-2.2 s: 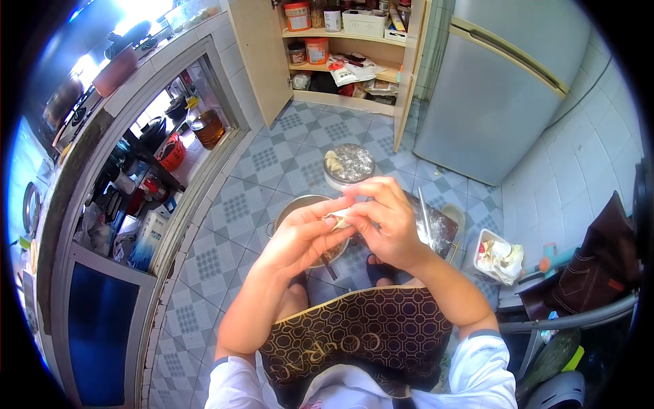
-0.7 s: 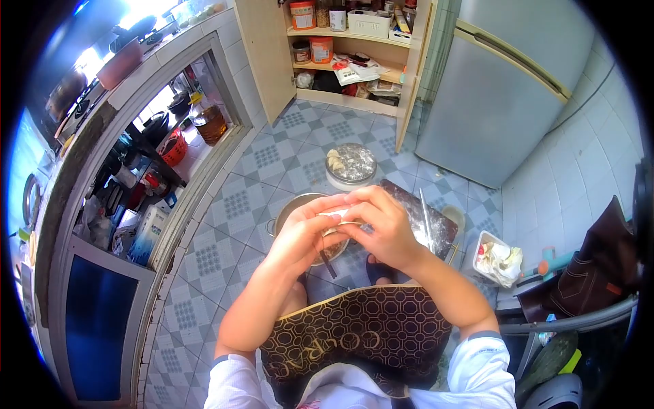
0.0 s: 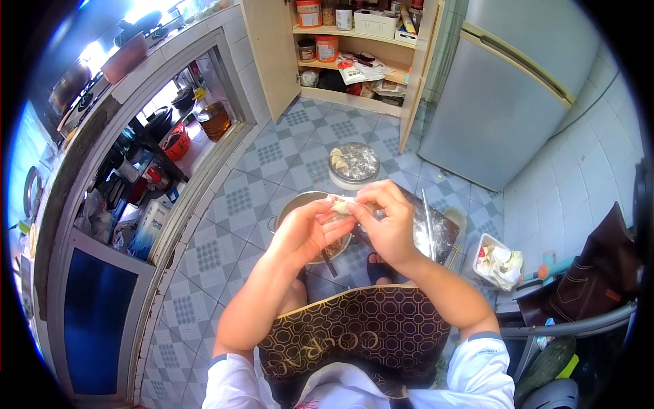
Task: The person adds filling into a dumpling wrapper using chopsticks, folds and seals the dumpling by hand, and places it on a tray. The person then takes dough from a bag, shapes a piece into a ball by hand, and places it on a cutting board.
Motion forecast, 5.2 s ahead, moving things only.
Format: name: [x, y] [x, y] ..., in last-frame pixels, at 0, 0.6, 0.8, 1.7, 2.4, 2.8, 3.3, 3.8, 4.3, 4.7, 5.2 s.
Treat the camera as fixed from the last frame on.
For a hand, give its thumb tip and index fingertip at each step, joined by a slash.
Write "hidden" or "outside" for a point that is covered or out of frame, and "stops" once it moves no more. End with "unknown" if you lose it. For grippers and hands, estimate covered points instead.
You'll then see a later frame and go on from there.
left hand: [327, 202]/[340, 200] [333, 201]/[336, 196] [339, 203]/[339, 196] [337, 219]/[340, 210] [327, 200]/[331, 190] [323, 196]/[325, 187] [323, 193]/[328, 188] [332, 196]/[330, 190] [337, 202]/[337, 199] [329, 199]/[332, 195] [332, 204]/[337, 201]
right hand: [353, 207]/[360, 203] [347, 214]/[349, 208] [349, 214]/[350, 208] [349, 220]/[350, 206] [346, 202]/[348, 193] [340, 205]/[340, 199] [338, 203]/[339, 195] [340, 207]/[340, 201] [343, 211]/[344, 207] [344, 208]/[346, 203] [344, 213]/[343, 209]

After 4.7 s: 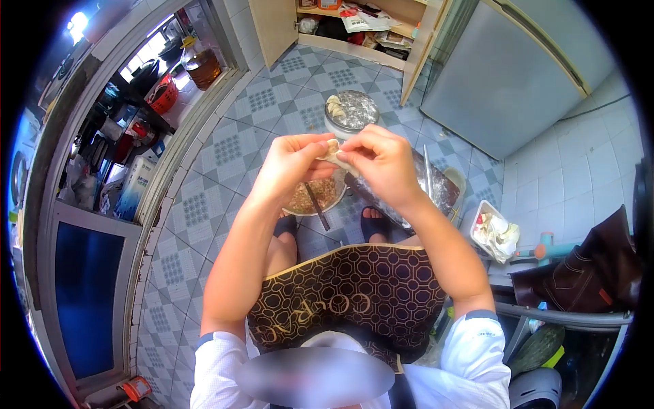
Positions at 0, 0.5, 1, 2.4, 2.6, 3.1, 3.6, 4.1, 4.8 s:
white dumpling: [334, 153] [336, 159] [336, 161] [337, 175] [344, 169] stops
left hand: [328, 144]/[331, 140] [331, 150]/[336, 147] [333, 160]/[332, 147] [311, 127]/[365, 146] [310, 125]/[363, 142] [313, 124]/[364, 141] [302, 118]/[368, 142] [302, 119]/[365, 137] [301, 117]/[370, 140]
right hand: [345, 155]/[348, 149] [345, 161]/[344, 156] [347, 162]/[347, 151] [337, 173]/[337, 166] [338, 174]/[340, 165] [338, 175]/[340, 171] [343, 177]/[342, 168] [343, 181]/[342, 168] [346, 187]/[339, 174]

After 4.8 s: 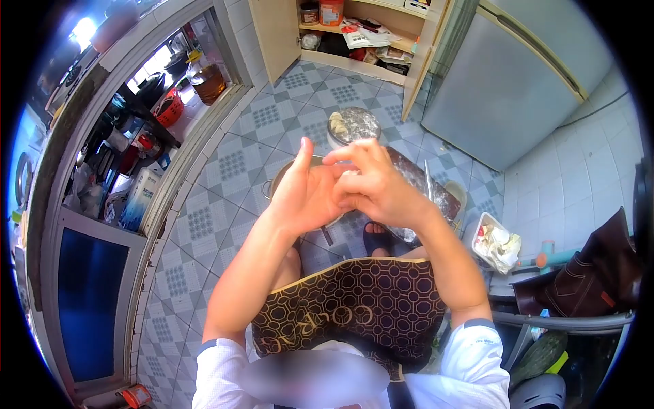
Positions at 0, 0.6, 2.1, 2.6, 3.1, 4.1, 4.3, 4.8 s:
white dumpling: [348, 185] [347, 185] [343, 179] [350, 167] [346, 158] [344, 155] [344, 163] [336, 170]
left hand: [305, 137]/[371, 159] [306, 136]/[372, 159] [354, 176]/[355, 166] [341, 161]/[344, 156] [341, 163]/[336, 149] [339, 160]/[338, 152] [342, 166]/[340, 156] [344, 168]/[337, 159]
right hand: [348, 204]/[342, 191] [358, 179]/[356, 170] [356, 172]/[355, 165] [369, 166]/[376, 162] [359, 165]/[367, 157] [362, 154]/[361, 148] [362, 153]/[361, 153] [351, 162]/[347, 162]

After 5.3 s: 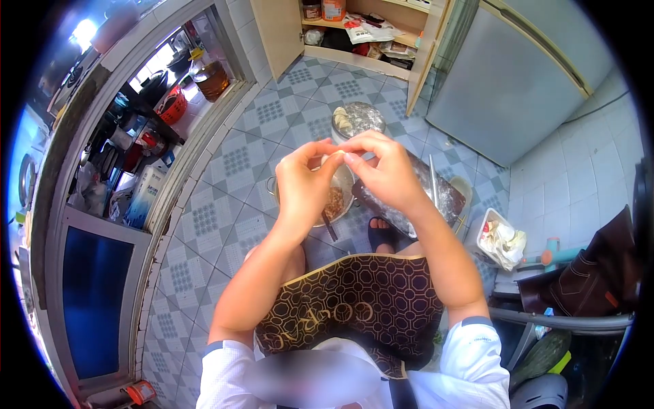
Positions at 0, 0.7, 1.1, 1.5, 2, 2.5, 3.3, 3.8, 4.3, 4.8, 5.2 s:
white dumpling: [329, 161] [321, 169] [321, 175] [327, 173] [324, 179] [323, 177] [335, 186] [338, 195] [350, 197] [345, 202] [345, 189]
left hand: [339, 155]/[334, 150] [311, 144]/[344, 140] [313, 147]/[345, 152] [313, 142]/[345, 149] [319, 153]/[337, 159] [314, 148]/[348, 146] [323, 153]/[361, 164] [324, 151]/[371, 165] [322, 153]/[364, 159] stops
right hand: [349, 155]/[343, 148] [330, 164]/[331, 157] [333, 169]/[332, 160] [326, 177]/[330, 153] [335, 184]/[345, 179] [335, 192]/[339, 179] [343, 196]/[354, 180] [342, 201]/[340, 187] [346, 211]/[338, 192] [344, 208]/[343, 199] [345, 221]/[332, 212]

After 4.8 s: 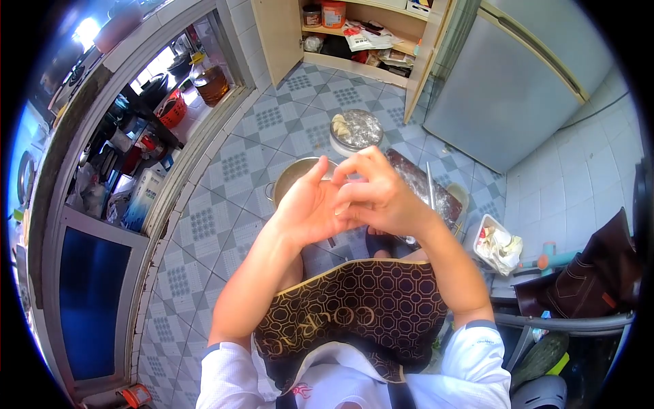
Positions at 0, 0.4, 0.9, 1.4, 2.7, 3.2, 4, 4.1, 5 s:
white dumpling: [345, 208] [346, 196] [338, 197] [332, 211] [335, 213] [351, 213] [341, 203] [341, 202] [331, 202]
left hand: [324, 158]/[366, 168] [326, 161]/[365, 165] [320, 160]/[361, 168] [326, 165]/[363, 172] [330, 168]/[359, 171] [330, 169]/[361, 173] [322, 169]/[361, 173] [321, 167]/[360, 170] [314, 163]/[355, 158]
right hand: [345, 213]/[344, 205] [346, 226]/[334, 218] [352, 211]/[342, 199] [349, 217]/[343, 211] [342, 218]/[336, 205] [347, 230]/[343, 217] [358, 214]/[357, 186] [359, 204]/[364, 175] [354, 208]/[350, 193]

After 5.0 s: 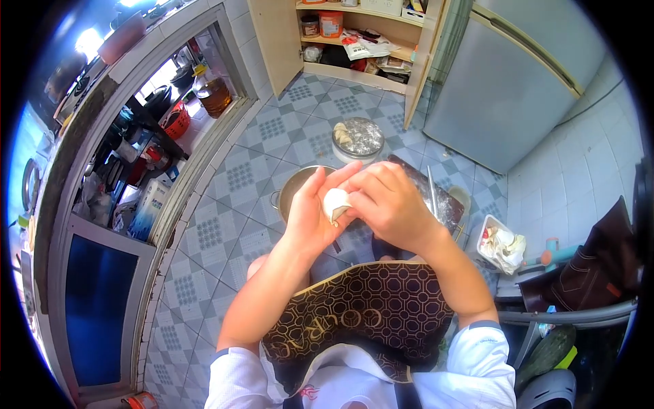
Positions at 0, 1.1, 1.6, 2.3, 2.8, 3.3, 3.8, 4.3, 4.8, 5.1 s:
white dumpling: [336, 203] [351, 166] [342, 137] [340, 136] [340, 125] hidden hidden hidden hidden hidden
left hand: [319, 168]/[357, 162] [328, 184]/[344, 199] [327, 179]/[344, 187] [326, 182]/[342, 189] [322, 179]/[322, 185] [363, 116]/[355, 137] [378, 151]/[375, 155] [372, 142]/[367, 155] [362, 144]/[361, 156] [364, 145]/[364, 158]
right hand: [358, 209]/[354, 195] [353, 183]/[351, 174] [346, 148]/[346, 140] [349, 146]/[344, 140] [394, 155]/[399, 154] [504, 282]/[501, 284] [471, 281]/[471, 278] [452, 287]/[454, 287] [454, 276]/[452, 283] [459, 279]/[456, 279]

